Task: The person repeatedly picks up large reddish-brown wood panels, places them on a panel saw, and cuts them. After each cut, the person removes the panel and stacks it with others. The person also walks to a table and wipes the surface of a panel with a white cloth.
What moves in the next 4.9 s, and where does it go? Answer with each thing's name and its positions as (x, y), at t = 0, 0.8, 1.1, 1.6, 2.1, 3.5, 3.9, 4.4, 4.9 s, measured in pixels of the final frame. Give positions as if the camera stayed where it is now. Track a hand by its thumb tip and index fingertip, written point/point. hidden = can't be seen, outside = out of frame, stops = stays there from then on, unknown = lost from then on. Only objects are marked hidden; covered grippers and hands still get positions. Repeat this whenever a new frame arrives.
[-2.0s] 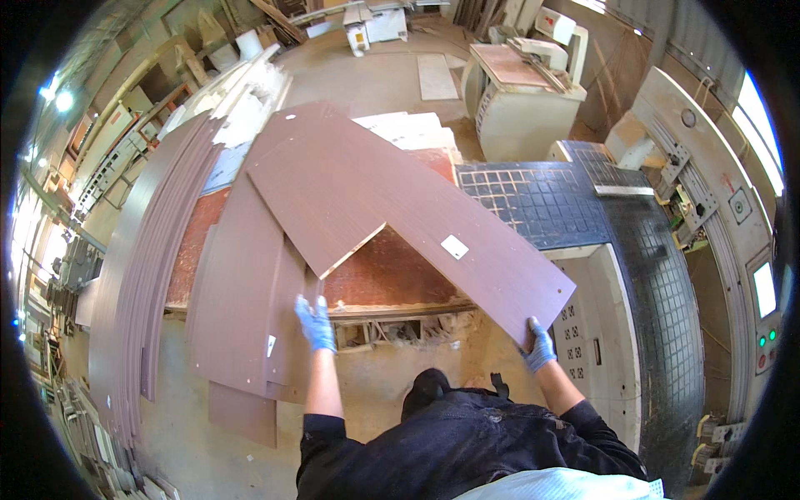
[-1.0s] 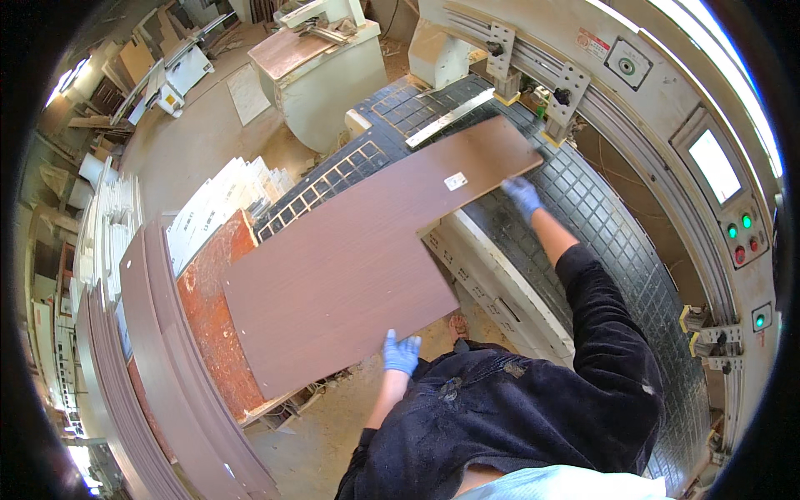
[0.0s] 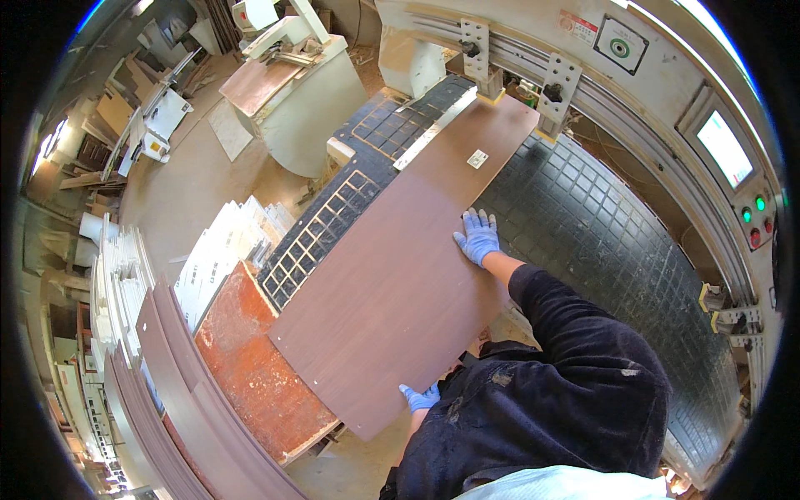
L-shaped reddish-brown wood panel: (406, 250) (405, 244) (410, 246) (405, 251) (409, 252) (384, 281) (403, 268) (394, 272) (395, 282)
left hand: (397, 386)/(414, 375) (391, 385)/(407, 371) (391, 381)/(406, 367) (391, 381)/(405, 371) (393, 381)/(406, 370) (361, 412)/(358, 416) (361, 395)/(361, 392) (363, 398)/(359, 398) (363, 405)/(360, 400)
right hand: (457, 235)/(468, 213) (560, 113)/(567, 96) (608, 82)/(609, 64) (585, 119)/(591, 102) (592, 100)/(597, 81) (505, 281)/(512, 260) (503, 261)/(516, 240) (495, 261)/(507, 239) (491, 283)/(504, 263)

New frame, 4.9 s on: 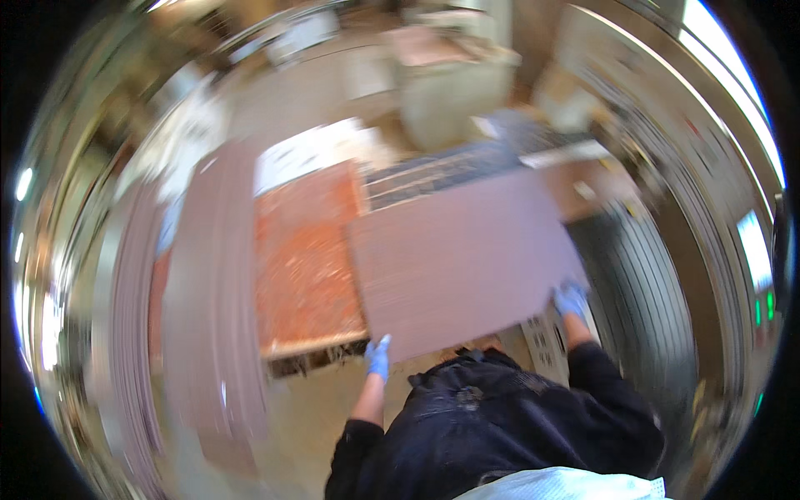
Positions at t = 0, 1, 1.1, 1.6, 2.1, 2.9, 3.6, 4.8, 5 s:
L-shaped reddish-brown wood panel: (488, 244) (494, 236) (499, 236) (498, 236) (498, 235) (493, 235) (488, 230) (404, 261) (399, 265)
left hand: (389, 336)/(384, 333) (379, 336)/(371, 336) (379, 336)/(371, 336) (377, 336)/(371, 335) (378, 336)/(370, 335) (372, 340)/(371, 339) (357, 322)/(376, 323) (445, 422)/(417, 424) (413, 456)/(396, 461)

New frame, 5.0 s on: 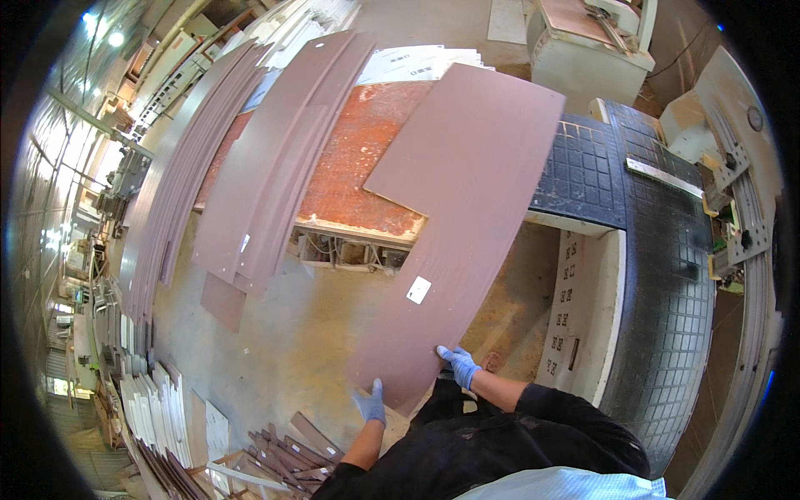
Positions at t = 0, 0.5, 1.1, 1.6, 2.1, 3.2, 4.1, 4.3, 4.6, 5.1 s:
L-shaped reddish-brown wood panel: (462, 194) (458, 216) (527, 270) (565, 244) (597, 239) (610, 246) stops
left hand: (385, 382)/(368, 380) (326, 378)/(328, 379) (311, 322)/(330, 319) (358, 281)/(374, 281) (416, 261)/(429, 269) (424, 263)/(434, 270) (437, 335)/(436, 336) (428, 360)/(425, 360) (425, 374)/(422, 373) (415, 386)/(414, 394)
right hand: (441, 345)/(441, 349) (483, 249)/(482, 249) (512, 332)/(504, 331) (569, 301)/(558, 298) (590, 289)/(578, 294) (654, 295)/(652, 300) (649, 324)/(662, 316) (605, 351)/(625, 341) unknown

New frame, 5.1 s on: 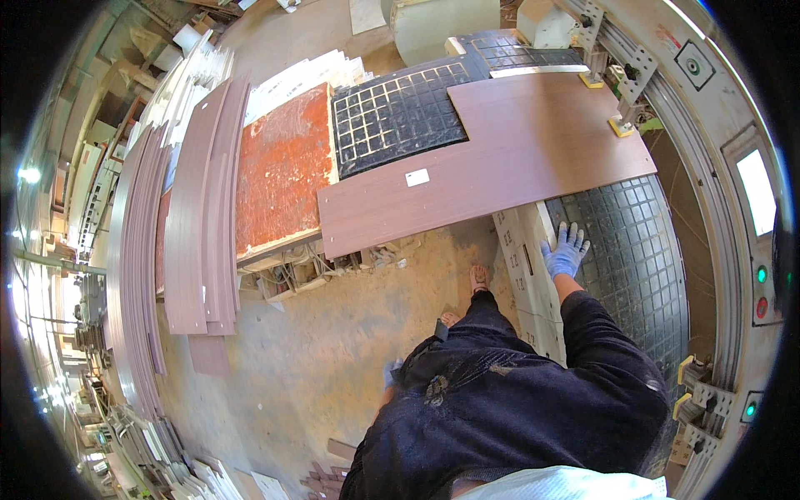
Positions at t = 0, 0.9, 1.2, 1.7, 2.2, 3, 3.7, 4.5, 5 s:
left hand: (402, 355)/(405, 363) (393, 347)/(394, 350) (392, 344)/(393, 348) (392, 345)/(393, 348) (393, 345)/(393, 348) (393, 346)/(393, 349) (393, 346)/(394, 348) (394, 338)/(395, 339) (417, 259)/(423, 252)

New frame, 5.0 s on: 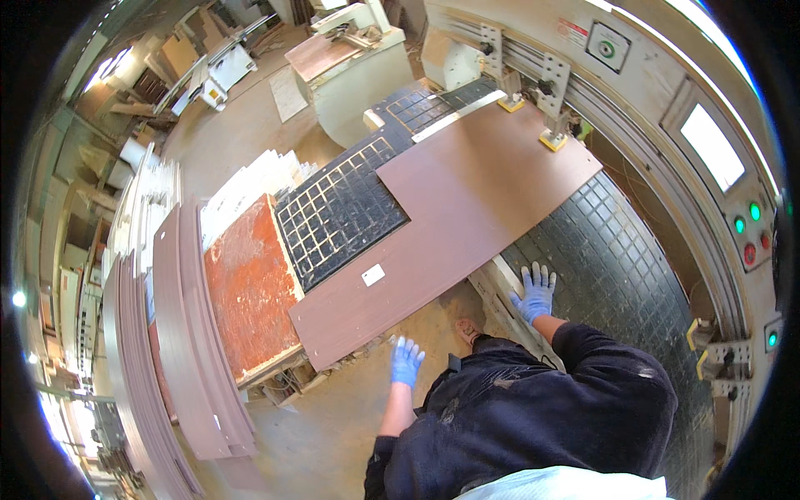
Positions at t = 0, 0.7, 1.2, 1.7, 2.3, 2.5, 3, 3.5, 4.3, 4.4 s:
L-shaped reddish-brown wood panel: (448, 215) (454, 225) (405, 266) (339, 366) outside outside outside hidden hidden hidden
left hand: (397, 346)/(401, 337) (398, 315)/(409, 312) (394, 322)/(394, 316) (366, 435)/(356, 427) outside outside outside unknown
right hand: (514, 294)/(526, 268) (549, 214)/(560, 195) (542, 187)/(543, 195) (446, 196)/(450, 203) (376, 360)/(383, 356) (329, 403)/(334, 398) (264, 489)/(269, 482) outside unknown

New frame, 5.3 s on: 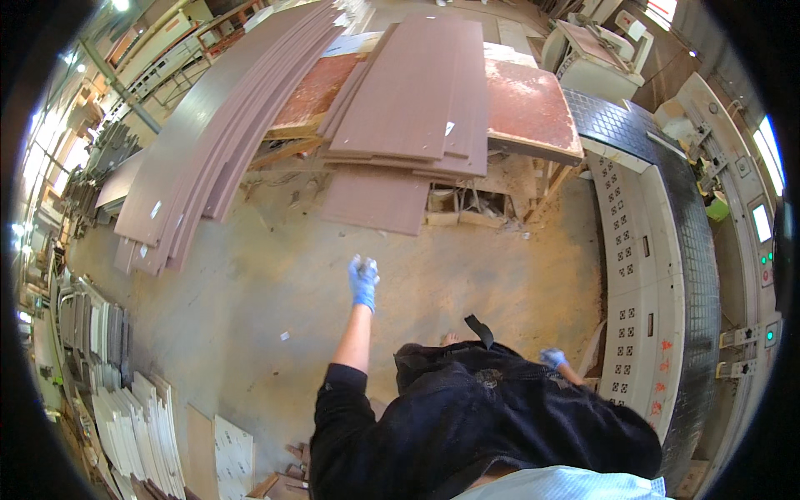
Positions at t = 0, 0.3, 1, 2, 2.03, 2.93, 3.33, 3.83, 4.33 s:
rectangular reddish-brown wood panel: (402, 90) (402, 90) (464, 99) (549, 115) (551, 115) (624, 156) (628, 159) (623, 164) (632, 159)
left hand: (372, 261)/(361, 256) (375, 170)/(368, 172) (504, 199)/(503, 203) (510, 117)/(504, 122) (508, 113)/(505, 119) (589, 158)/(590, 171) (585, 164)/(586, 175) (599, 169)/(598, 183) (599, 168)/(597, 184)
right hand: (542, 348)/(542, 349) (533, 343)/(534, 343) (527, 223)/(516, 223) (634, 179)/(629, 185) (640, 180)/(635, 186) (669, 194)/(675, 197) (663, 189)/(670, 191) unknown

